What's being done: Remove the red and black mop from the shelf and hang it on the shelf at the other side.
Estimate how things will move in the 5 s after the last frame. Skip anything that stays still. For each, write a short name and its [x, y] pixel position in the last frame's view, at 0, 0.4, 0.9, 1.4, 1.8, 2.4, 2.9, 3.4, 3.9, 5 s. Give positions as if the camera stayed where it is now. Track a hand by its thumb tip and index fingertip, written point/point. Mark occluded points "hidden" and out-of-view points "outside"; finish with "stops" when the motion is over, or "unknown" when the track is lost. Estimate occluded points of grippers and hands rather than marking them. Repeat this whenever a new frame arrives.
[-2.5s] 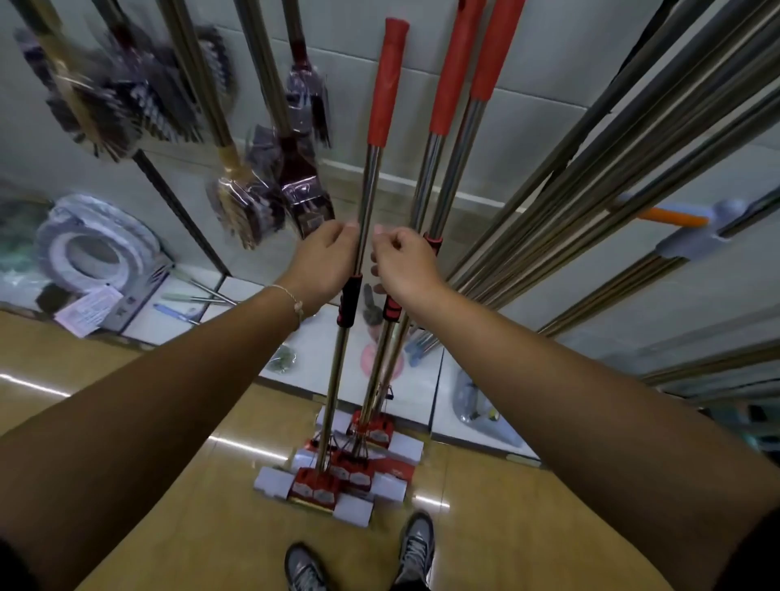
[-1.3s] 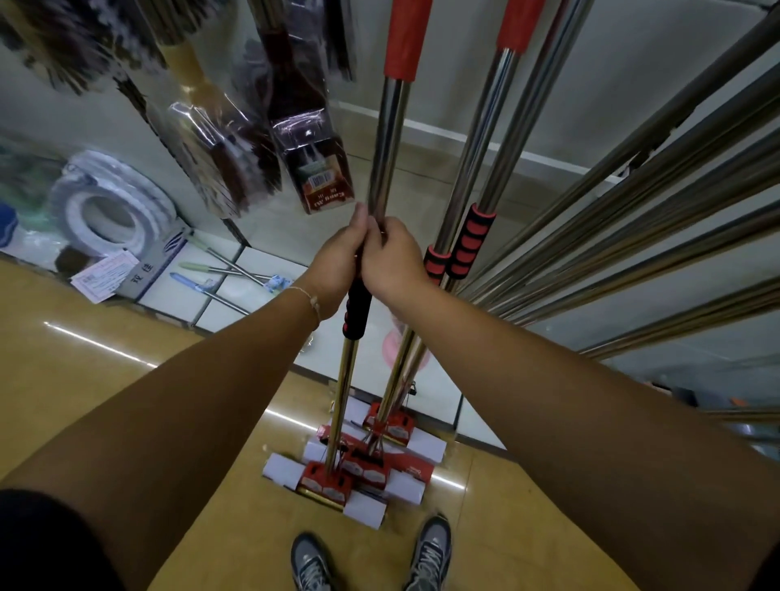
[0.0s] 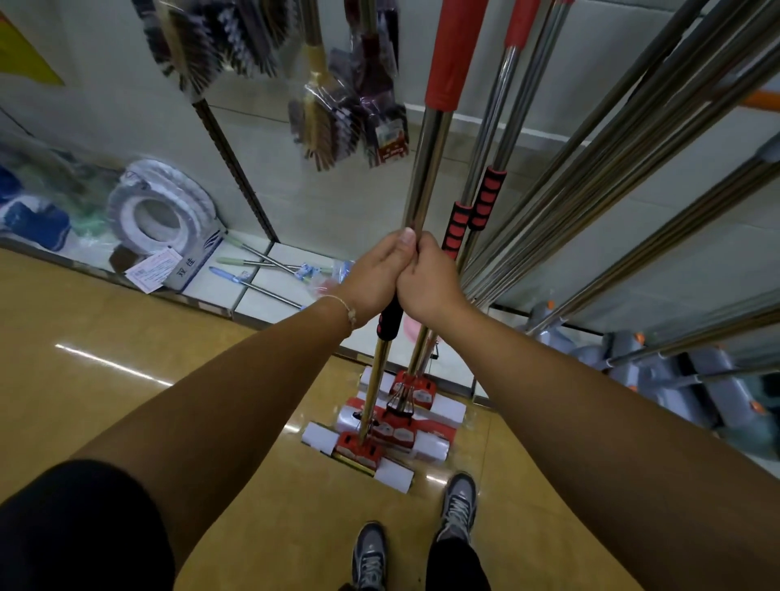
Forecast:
red and black mop: [390, 319] [381, 342] [473, 371] outside hidden hidden hidden hidden hidden hidden
left hand: [408, 231]/[430, 248] [407, 240]/[430, 255] [573, 191]/[567, 235] unknown
right hand: [397, 238]/[398, 248] [393, 250]/[396, 252] [510, 218]/[498, 228] unknown

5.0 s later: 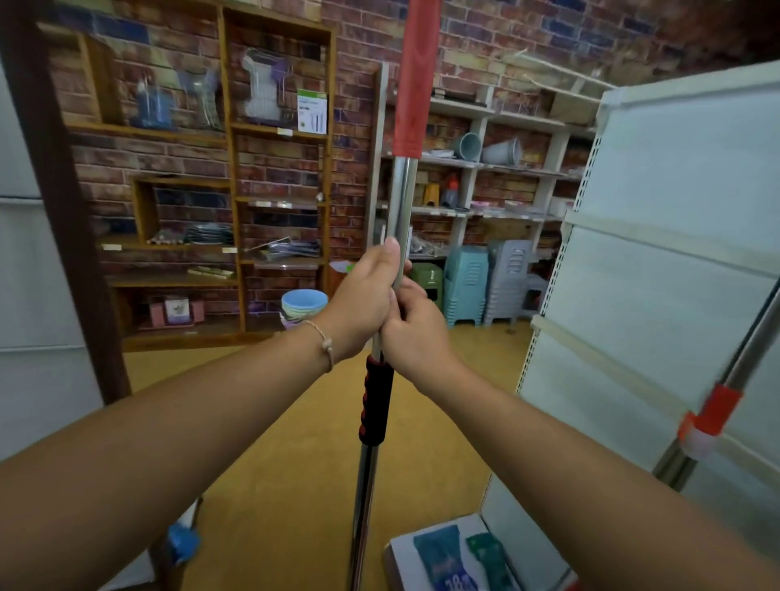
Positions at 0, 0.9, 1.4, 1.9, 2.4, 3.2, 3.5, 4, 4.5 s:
red and black mop: [375, 401] [405, 285] [433, 270] [460, 272] [471, 265] [467, 256] [464, 255] [468, 256] [477, 265]
left hand: [392, 234]/[413, 267] [425, 184]/[431, 203] [458, 182]/[461, 196] [489, 182]/[490, 188] [501, 175]/[502, 179] [505, 155]/[509, 172] [502, 151]/[506, 168] [505, 155]/[509, 169] [518, 159]/[523, 176]
right hand: [381, 285]/[368, 302] [415, 213]/[407, 221] [450, 206]/[441, 206] [482, 204]/[470, 202] [493, 186]/[483, 190] [497, 184]/[488, 192] [494, 185]/[489, 191] [498, 188]/[491, 192] [511, 192]/[509, 199]

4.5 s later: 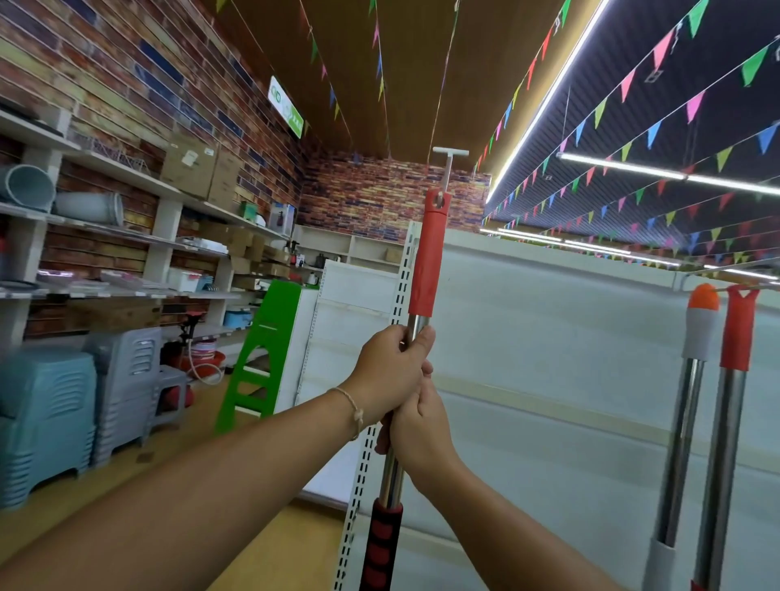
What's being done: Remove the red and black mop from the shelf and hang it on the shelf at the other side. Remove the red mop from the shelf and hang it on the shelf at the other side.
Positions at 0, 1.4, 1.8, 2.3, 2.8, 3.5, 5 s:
red and black mop: [380, 548] [383, 491] [383, 483] [382, 482] [391, 475] [391, 475] hidden
left hand: [428, 322]/[427, 347] [423, 324]/[420, 350] [423, 322]/[420, 348] [423, 321]/[422, 342] [432, 358]/[413, 346] outside unknown
right hand: [409, 375]/[388, 379] [390, 374]/[397, 360] [391, 370]/[397, 361] [390, 375]/[396, 370] [451, 364]/[446, 389] outside unknown

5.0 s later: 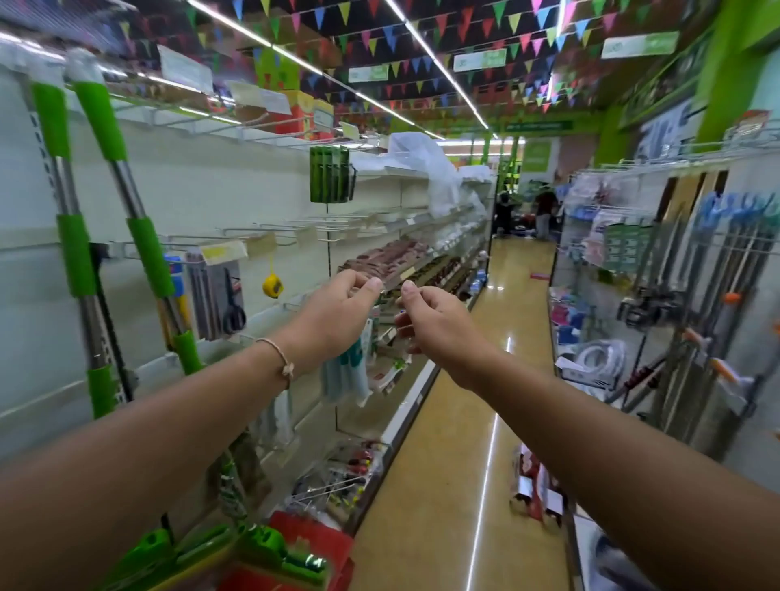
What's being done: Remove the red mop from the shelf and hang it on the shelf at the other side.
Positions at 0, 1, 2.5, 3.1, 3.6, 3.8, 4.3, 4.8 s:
left hand: [377, 274]/[377, 293] [393, 250]/[394, 265] [487, 244]/[486, 253] [485, 235]/[485, 243] [485, 227]/[484, 234] [492, 232]/[492, 239] [530, 242]/[531, 248] [599, 256]/[598, 263]
right hand: [402, 279]/[393, 309] [407, 258]/[403, 277] [507, 250]/[497, 261] [500, 239]/[493, 249] [496, 226]/[493, 236] [502, 228]/[500, 238] [539, 242]/[537, 250] [607, 258]/[605, 266]

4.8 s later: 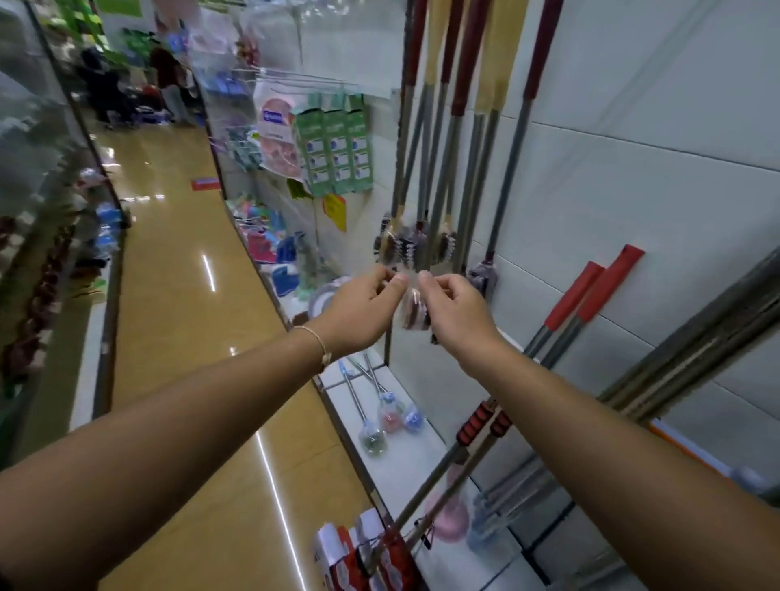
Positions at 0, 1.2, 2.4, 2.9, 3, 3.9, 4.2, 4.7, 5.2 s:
red sponge mop: [474, 424] [473, 415] [439, 439] [426, 447] [421, 449] [361, 485] [358, 515] outside hidden
left hand: [404, 269]/[404, 290] [517, 306]/[524, 323] [500, 336]/[507, 355] [486, 344]/[490, 364] [478, 346]/[485, 364] [426, 362]/[432, 390] [454, 337]/[460, 385] outside unknown
right hand: [422, 267]/[418, 288] [521, 315]/[533, 330] [491, 341]/[486, 345] [473, 347]/[470, 357] [468, 348]/[465, 359] [413, 359]/[419, 364] [448, 338]/[446, 345] outside/[758, 554] unknown

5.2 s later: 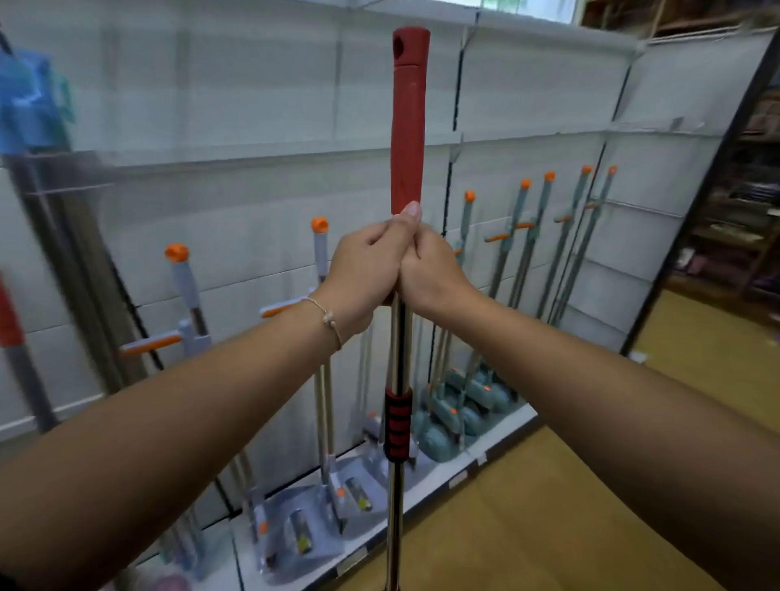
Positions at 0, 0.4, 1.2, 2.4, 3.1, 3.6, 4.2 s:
red sponge mop: [397, 425] [564, 363] [720, 312] [721, 246] outside outside outside
left hand: [414, 203]/[431, 239] [588, 189]/[598, 222] outside outside outside outside outside
right hand: [391, 222]/[374, 250] [562, 207]/[540, 221] [754, 179]/[734, 192] outside outside outside outside

